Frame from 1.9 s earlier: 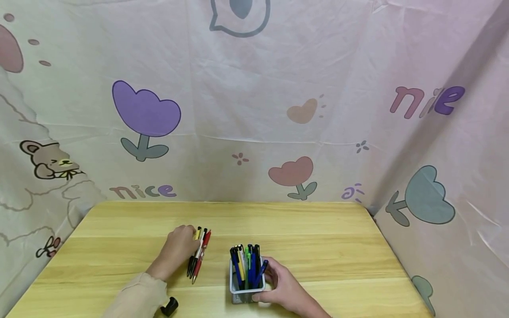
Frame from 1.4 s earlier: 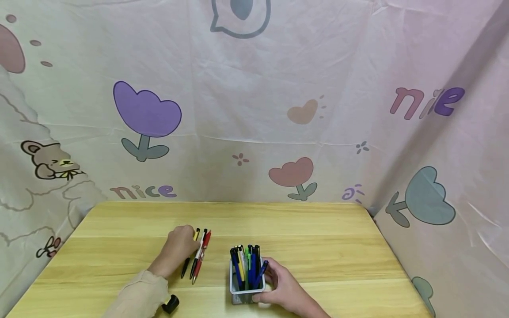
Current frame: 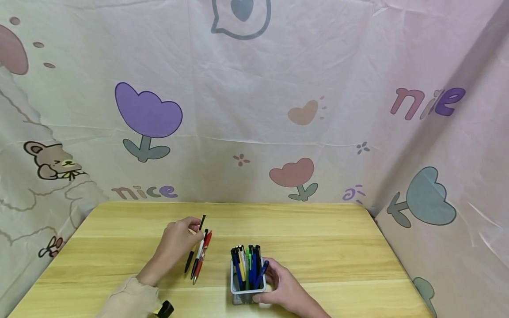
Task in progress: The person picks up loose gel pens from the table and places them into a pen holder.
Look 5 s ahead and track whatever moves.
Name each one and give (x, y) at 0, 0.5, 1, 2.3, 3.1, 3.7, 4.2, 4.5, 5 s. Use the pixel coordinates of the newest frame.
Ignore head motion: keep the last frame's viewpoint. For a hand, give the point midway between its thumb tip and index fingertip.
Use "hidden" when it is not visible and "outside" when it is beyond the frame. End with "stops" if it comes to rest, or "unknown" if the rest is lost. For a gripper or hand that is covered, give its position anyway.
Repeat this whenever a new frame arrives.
yellow and black gel pen: (195, 245) (205, 240) (214, 243) (246, 262) (253, 270) (255, 276) stops
left hand: (192, 230) (204, 228) (214, 233) (246, 258) (249, 271) (251, 276) (253, 276) (251, 270) (235, 252)

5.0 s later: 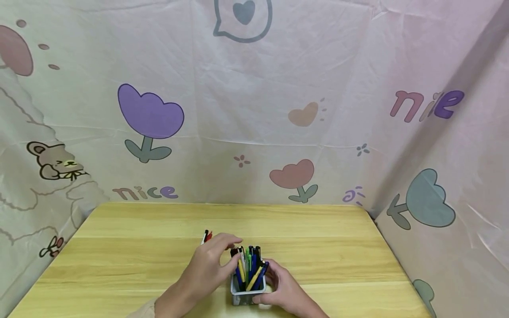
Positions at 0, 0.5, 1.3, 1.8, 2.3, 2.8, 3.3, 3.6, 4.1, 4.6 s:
white and black gel pen: (204, 239) (204, 239) (204, 239) (204, 239) (198, 252) (196, 253) (195, 253) (194, 252) stops
left hand: (235, 252) (217, 239) (196, 237) (194, 242) (195, 242) (195, 244) (195, 248) (195, 248) (196, 242) (197, 240)

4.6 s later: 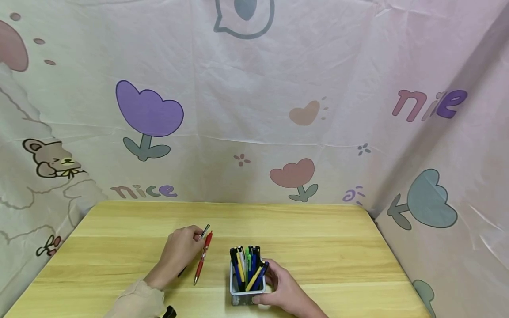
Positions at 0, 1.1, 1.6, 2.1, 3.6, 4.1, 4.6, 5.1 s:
white and black gel pen: (193, 251) (211, 249) (221, 248) (232, 251) (250, 268) (253, 272) (253, 274) (251, 277)
left hand: (196, 239) (213, 236) (221, 238) (231, 243) (248, 266) (250, 272) (251, 276) (246, 261)

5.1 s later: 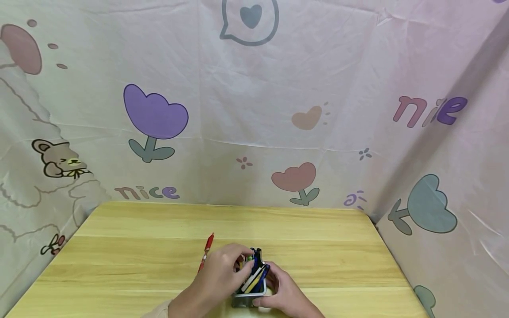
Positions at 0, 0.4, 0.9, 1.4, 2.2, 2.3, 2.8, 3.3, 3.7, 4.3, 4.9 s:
red gel pen: (204, 257) (204, 257) (204, 257) (204, 257) (204, 257) (204, 257) (201, 255) (197, 255) (198, 254) (205, 251) (217, 244)
left hand: (248, 262) (232, 242) (220, 233) (212, 233) (201, 241) (201, 243) (197, 249) (198, 251) (201, 246) (210, 239) (218, 233)

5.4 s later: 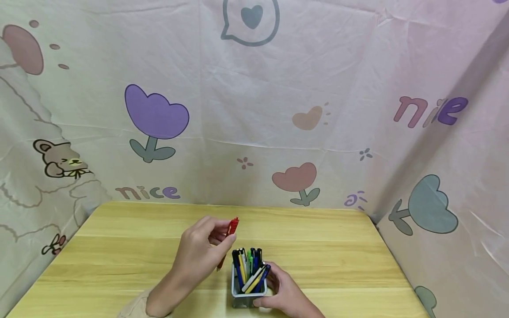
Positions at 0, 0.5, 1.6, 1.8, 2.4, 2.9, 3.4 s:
red gel pen: (227, 244) (241, 249) (253, 267) (253, 269) (253, 272) stops
left hand: (227, 236) (241, 243) (251, 269) (252, 270) (248, 277) (247, 277) (238, 266)

